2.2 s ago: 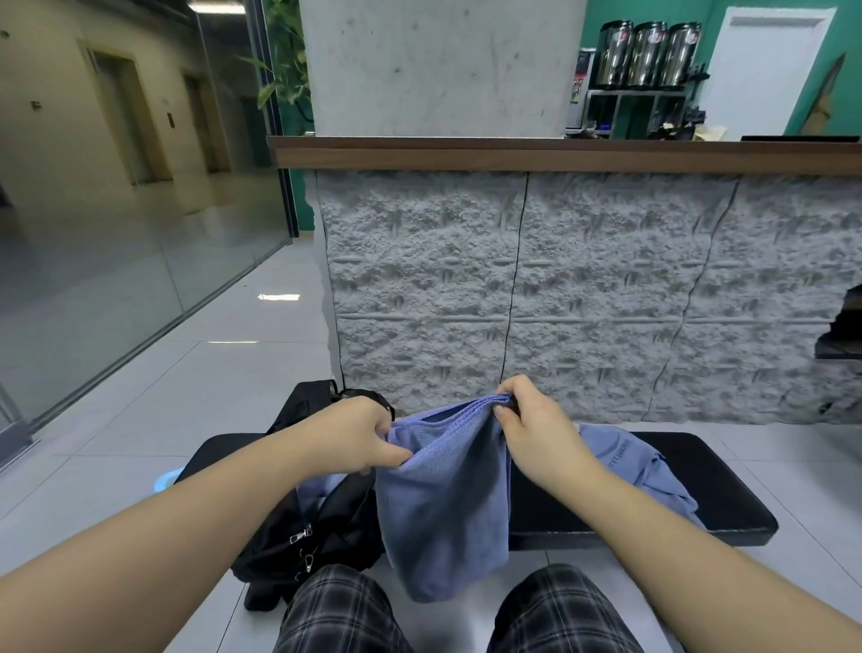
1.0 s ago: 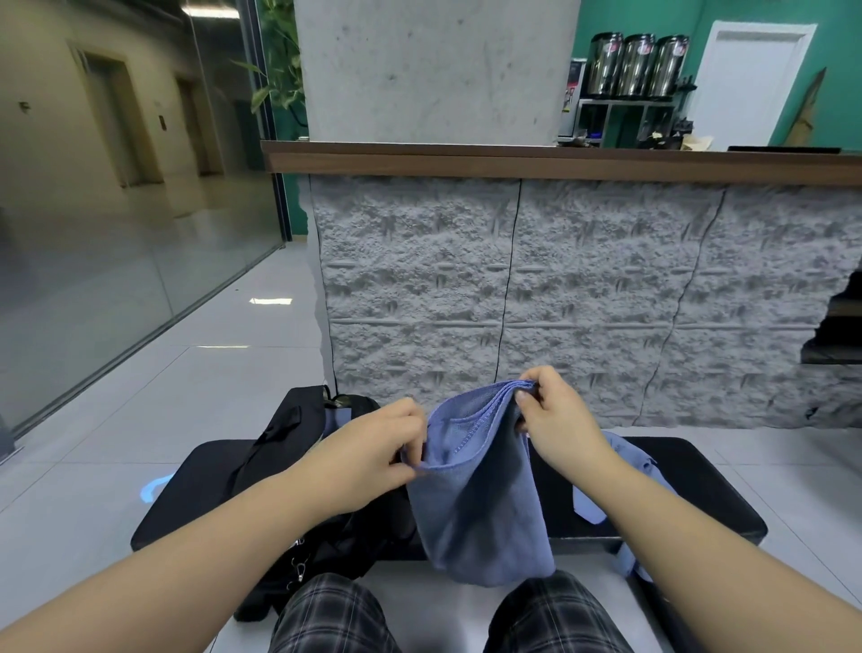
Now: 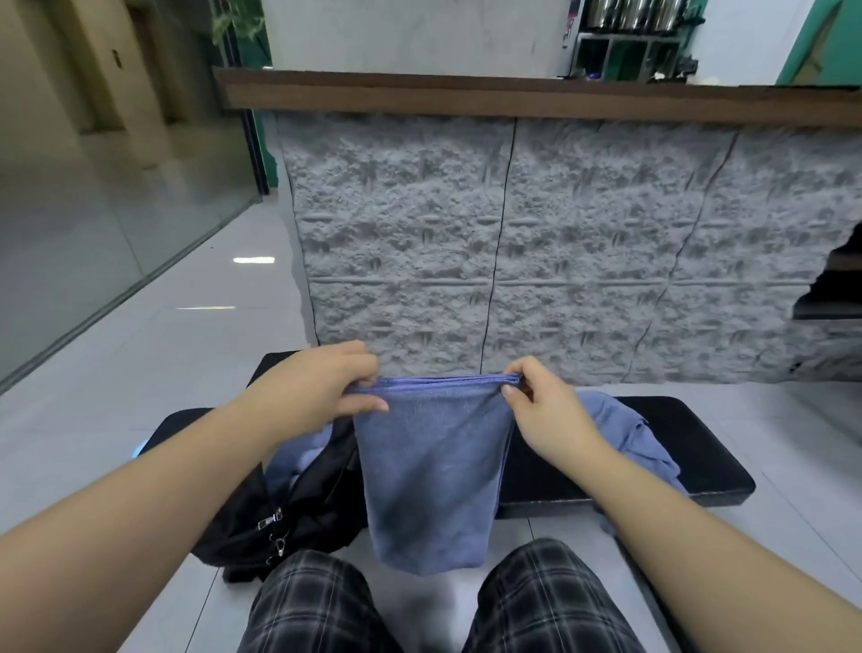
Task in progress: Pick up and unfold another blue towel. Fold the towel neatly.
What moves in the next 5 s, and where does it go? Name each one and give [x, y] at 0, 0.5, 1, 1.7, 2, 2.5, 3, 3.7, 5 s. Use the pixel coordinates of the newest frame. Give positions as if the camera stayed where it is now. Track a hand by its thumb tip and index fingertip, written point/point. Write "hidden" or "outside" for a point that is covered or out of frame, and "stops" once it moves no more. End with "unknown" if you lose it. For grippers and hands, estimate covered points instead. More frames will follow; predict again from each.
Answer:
blue towel: [434, 471] [437, 464] [442, 449] [443, 457] [442, 457] [443, 454] [444, 456] [445, 453] [442, 450]
left hand: [388, 404]/[354, 390] [404, 410]/[399, 396] [411, 371]/[407, 358] [431, 518]/[423, 477] [390, 543]/[408, 499] [390, 531]/[413, 514] [396, 540]/[419, 512] [410, 529]/[413, 513] [416, 493]/[423, 484]
right hand: [502, 382]/[501, 385] [488, 402]/[485, 405] [480, 375]/[478, 372] [497, 495]/[495, 488] [474, 504]/[491, 506] [485, 507]/[471, 499] [480, 512]/[469, 504] [475, 504]/[480, 508] [471, 480]/[468, 481]

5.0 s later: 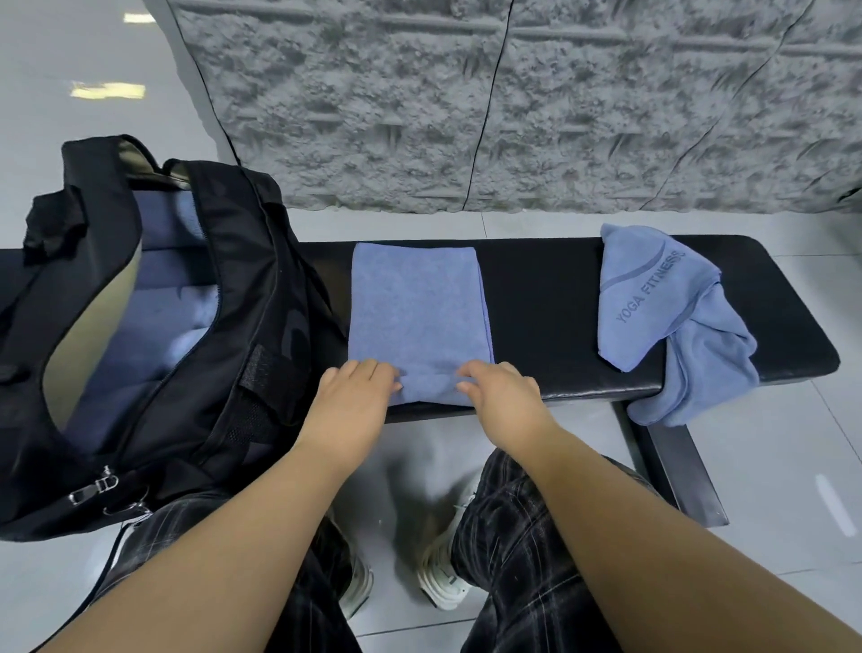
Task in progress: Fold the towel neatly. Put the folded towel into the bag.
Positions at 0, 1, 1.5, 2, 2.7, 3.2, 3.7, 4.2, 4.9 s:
blue towel: [419, 324] [426, 327] [432, 333] [432, 319] [432, 338] [423, 324] [413, 320] [398, 289] [337, 225]
left hand: [379, 390]/[390, 375] [396, 393]/[405, 366] [410, 396]/[424, 378] [394, 371]/[425, 343] [409, 344]/[403, 336] [402, 385]/[413, 350] [386, 326]/[396, 301] [379, 321]/[367, 267] [315, 225]/[323, 200]
right hand: [466, 373]/[459, 369] [464, 376]/[464, 363] [473, 358]/[478, 361] [471, 378]/[458, 354] [462, 403]/[450, 355] [451, 360]/[439, 321] [455, 344]/[436, 313] [418, 312]/[426, 281] [327, 265]/[356, 236]

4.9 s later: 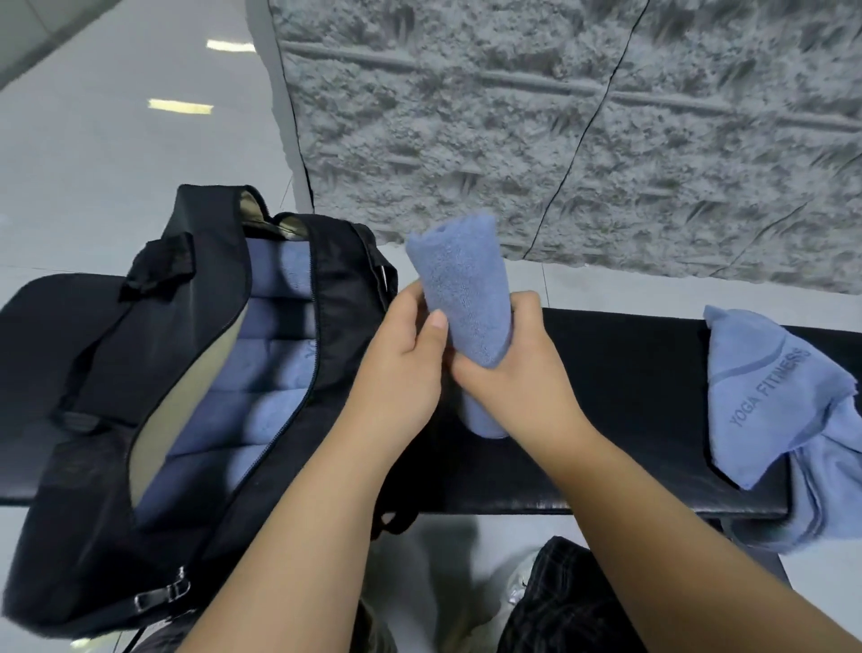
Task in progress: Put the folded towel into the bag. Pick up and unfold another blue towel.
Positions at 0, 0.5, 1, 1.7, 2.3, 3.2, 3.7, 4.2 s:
blue towel: [469, 310] [356, 234] [299, 262] [199, 312] [254, 311] [241, 322] stops
left hand: [442, 306]/[448, 276] [286, 249]/[316, 221] [239, 310]/[198, 268] [269, 314]/[242, 282] [309, 359]/[313, 302] [364, 305]/[353, 229] [502, 348]/[505, 286] [529, 401]/[544, 363]
right hand: [447, 350]/[482, 320] [305, 275]/[355, 228] [292, 304]/[303, 240] [264, 310]/[255, 299] [334, 333]/[340, 292] [379, 341]/[352, 273] [610, 384]/[629, 332] [719, 406]/[719, 427]

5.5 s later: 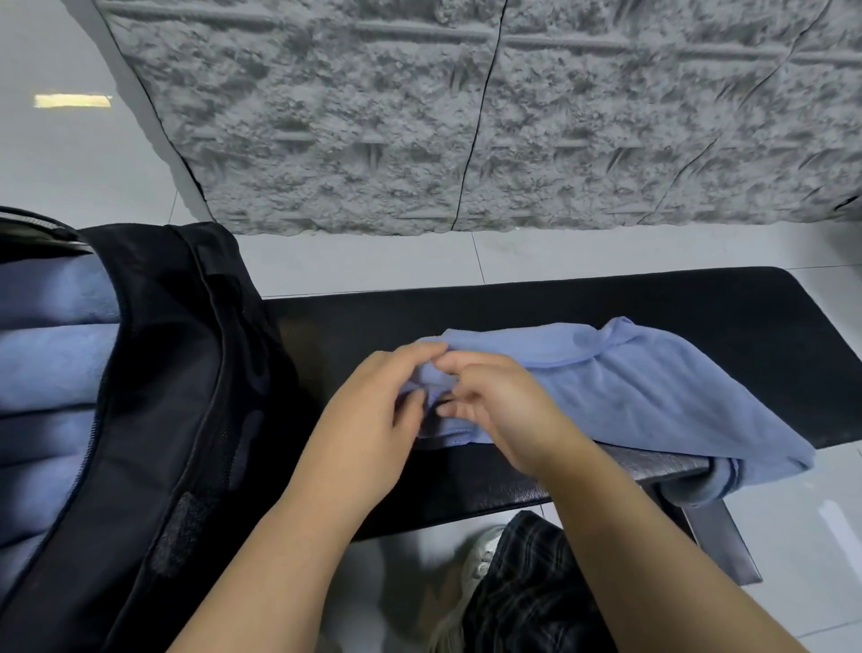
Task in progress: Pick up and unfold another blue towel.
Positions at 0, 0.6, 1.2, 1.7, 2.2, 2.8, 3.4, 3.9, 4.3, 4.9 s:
blue towel with Yoga Fitness print: [620, 390] [615, 406] [514, 415] [452, 421] [427, 388] [406, 346] [379, 340] [388, 359] [392, 362] [379, 368]
left hand: [427, 387]/[459, 345] [486, 404]/[480, 421] [422, 382]/[415, 381] [388, 354]/[386, 366] [459, 409]/[450, 403] [317, 327]/[311, 335] [426, 384]/[434, 363] [360, 332]/[375, 370] [404, 349]/[405, 353] [389, 345]/[390, 343]
right hand: [434, 380]/[413, 377] [467, 395]/[451, 346] [542, 346]/[529, 350] [503, 370]/[490, 365] [443, 378]/[449, 380] [530, 320]/[547, 313] [413, 369]/[396, 356] [437, 330]/[418, 331] [416, 342]/[413, 339] [401, 353]/[380, 360]

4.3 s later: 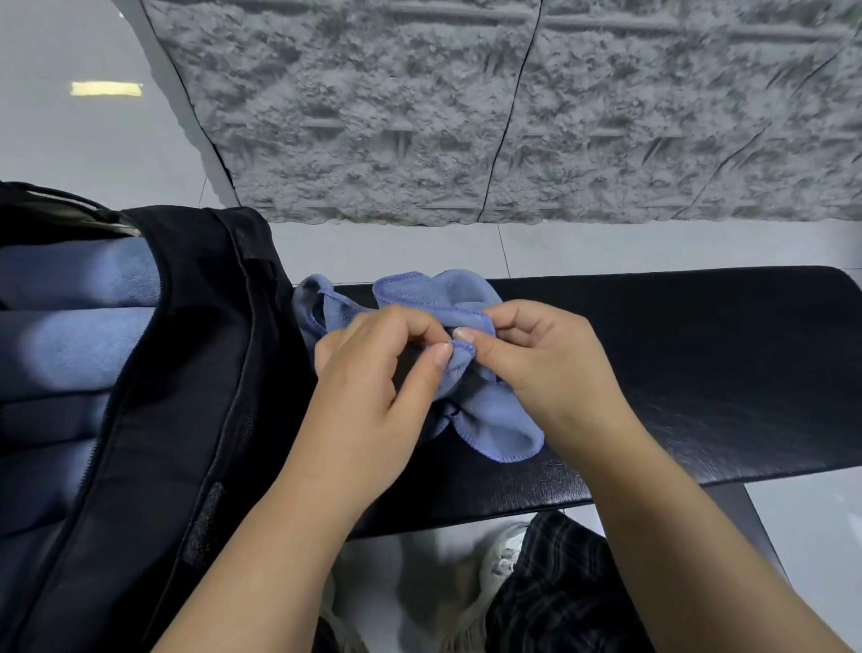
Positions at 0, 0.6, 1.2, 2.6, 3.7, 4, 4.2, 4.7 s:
blue towel with Yoga Fitness print: [451, 357] [441, 362] [427, 400] hidden hidden hidden hidden hidden
left hand: [450, 343]/[449, 347] [432, 338]/[433, 335] [396, 339]/[395, 336] unknown
right hand: [457, 336]/[455, 332] [443, 347]/[422, 353] [440, 298]/[425, 311] unknown

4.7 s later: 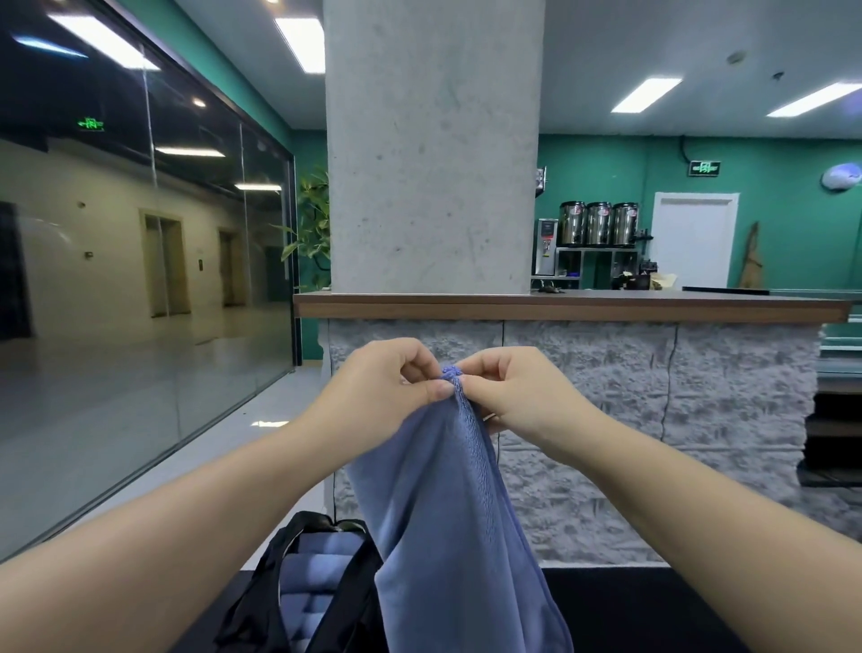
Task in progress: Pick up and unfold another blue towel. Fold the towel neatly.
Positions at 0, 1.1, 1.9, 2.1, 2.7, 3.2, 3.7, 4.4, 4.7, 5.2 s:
blue towel with Yoga Fitness print: [451, 532] [473, 488] [443, 582] [447, 579] [452, 630] [449, 629] [449, 633] [448, 628] stops
left hand: [453, 383]/[438, 382] [415, 395]/[412, 396] [404, 501]/[414, 489] [407, 524]/[415, 511] [413, 567]/[419, 568] [416, 537]/[419, 535] [431, 647]/[433, 625] outside outside outside
right hand: [447, 379]/[437, 385] [522, 383]/[518, 386] [489, 508]/[487, 510] [488, 532]/[487, 531] [491, 573]/[489, 574] [484, 542]/[482, 543] [485, 649]/[491, 646] outside outside outside

